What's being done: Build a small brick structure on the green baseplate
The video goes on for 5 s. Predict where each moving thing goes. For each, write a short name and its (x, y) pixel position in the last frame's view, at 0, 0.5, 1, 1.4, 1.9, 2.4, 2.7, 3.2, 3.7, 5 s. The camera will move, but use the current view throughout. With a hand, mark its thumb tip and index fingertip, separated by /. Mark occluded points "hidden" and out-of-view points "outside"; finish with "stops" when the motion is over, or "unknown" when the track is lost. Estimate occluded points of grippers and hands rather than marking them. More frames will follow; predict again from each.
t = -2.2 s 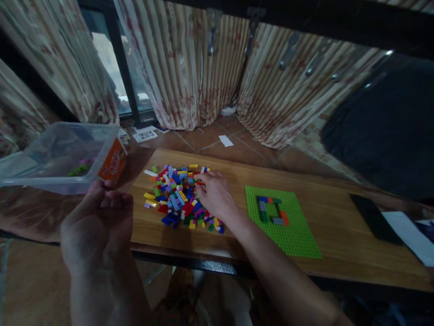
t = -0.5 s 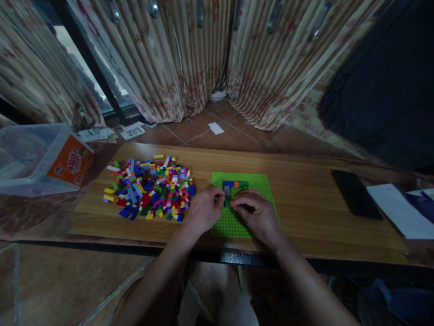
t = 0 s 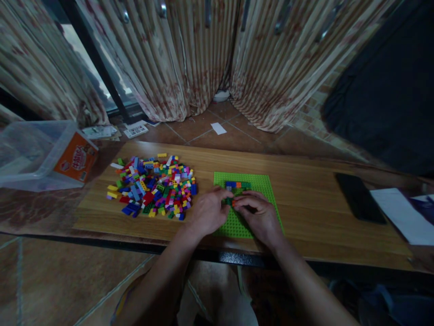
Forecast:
right hand: (236, 206)/(234, 206) (237, 208)/(233, 206) (245, 201)/(241, 200) (238, 205)/(235, 203) (238, 206)/(235, 204) (238, 206)/(235, 205) (238, 206)/(235, 205) (246, 200)/(243, 198) (250, 197)/(247, 197) (247, 199)/(241, 198)

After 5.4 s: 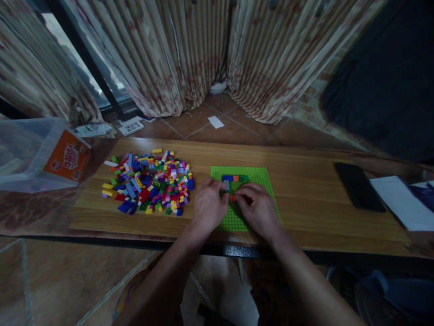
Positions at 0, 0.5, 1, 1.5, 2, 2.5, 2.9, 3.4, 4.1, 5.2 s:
left hand: (225, 194)/(226, 191) (226, 196)/(228, 191) (226, 196)/(229, 192) (225, 196)/(228, 191) (225, 195)/(229, 191) (226, 194)/(228, 191) (225, 194)/(229, 191) (230, 196)/(233, 188) (234, 198)/(236, 196) (221, 184)/(223, 174)
right hand: (239, 196)/(234, 198) (239, 197)/(234, 197) (238, 197)/(234, 198) (238, 197)/(233, 198) (239, 194)/(235, 196) (238, 195)/(234, 197) (237, 194)/(233, 197) (262, 177)/(260, 178) (264, 176)/(260, 177) (259, 180)/(255, 178)

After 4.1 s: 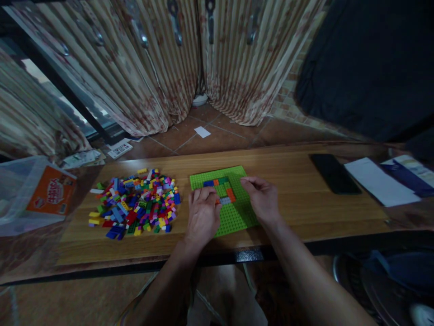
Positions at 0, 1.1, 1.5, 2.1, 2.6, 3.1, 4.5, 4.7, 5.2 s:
green baseplate: (222, 199) (228, 206) stops
left hand: (219, 206)/(222, 204) (205, 195)/(206, 184) (221, 207)/(213, 185) (223, 208)/(217, 190) (223, 210)/(221, 196) (220, 211)/(215, 184) (110, 213)/(114, 203) (97, 216)/(98, 203) (78, 218)/(76, 208)
right hand: (242, 181)/(240, 182) (241, 185)/(238, 183) (237, 190)/(233, 186) (234, 192)/(231, 190) (235, 193)/(231, 190) (240, 189)/(233, 186) (234, 192)/(234, 190) stops

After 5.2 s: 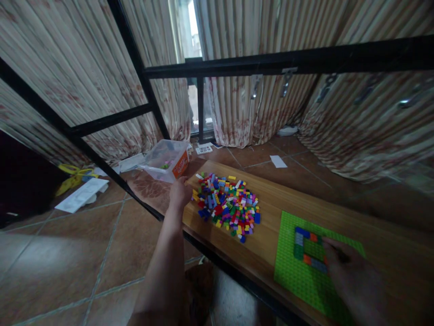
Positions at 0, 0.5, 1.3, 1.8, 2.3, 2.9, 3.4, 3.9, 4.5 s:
long white brick: (199, 177) (200, 178) (310, 237) (335, 234) (309, 234) (314, 237) stops
left hand: (189, 186)/(188, 179) (197, 179)/(200, 177) (299, 234)/(304, 237) (295, 226)/(301, 227) (293, 232)/(298, 229) (297, 239)/(304, 233) (301, 242)/(305, 234) (300, 242)/(303, 234) (299, 242)/(300, 235)
right hand: (325, 245)/(321, 244) (319, 240)/(317, 239) (321, 241)/(311, 230) (349, 243)/(337, 240) (320, 237)/(313, 237) (330, 237)/(324, 234) (328, 239)/(322, 236) (326, 238)/(321, 236) (325, 238)/(319, 236)

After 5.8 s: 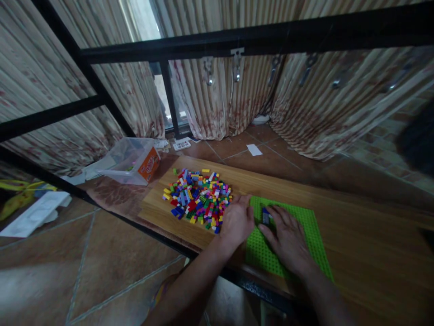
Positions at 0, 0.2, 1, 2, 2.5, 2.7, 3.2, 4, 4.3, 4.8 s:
long white brick: (212, 177) (212, 177) hidden (260, 207) (259, 205) (257, 205) (245, 197) (235, 194) (251, 212) (282, 224)
small pink brick: hidden hidden hidden hidden (271, 213) (265, 207) (258, 213) hidden hidden hidden
left hand: (250, 208)/(254, 198) (231, 194)/(233, 185) (210, 179)/(212, 174) (263, 214)/(264, 211) (266, 212)/(264, 212) (263, 210)/(260, 211) (250, 200)/(245, 202) (238, 196)/(236, 193) (255, 209)/(253, 216) (267, 215)/(267, 223)
right hand: (261, 225)/(265, 209) (261, 224)/(266, 209) (267, 221)/(268, 210) (267, 210)/(263, 206) (276, 203)/(268, 204) (266, 205)/(260, 206) (258, 207)/(255, 209) (241, 214)/(239, 198) (259, 215)/(250, 208) (291, 226)/(283, 227)

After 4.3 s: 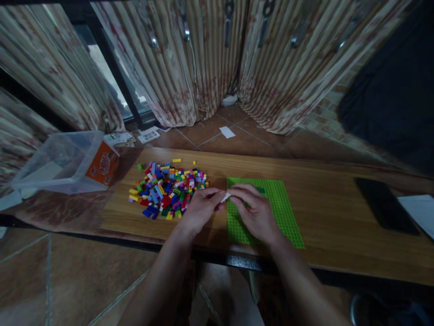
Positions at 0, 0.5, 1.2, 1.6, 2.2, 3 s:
long white brick: (226, 197) (256, 200) (253, 206) stops
left hand: (229, 193)/(229, 199) (242, 195)/(243, 202) (246, 202)/(249, 203) (246, 203)/(247, 203) (245, 203)/(244, 203) (242, 200)/(245, 204)
right hand: (234, 198)/(225, 192) (263, 201)/(258, 203) (259, 204)/(255, 207) (264, 201)/(258, 205) (264, 203)/(261, 204) (269, 197)/(265, 199)

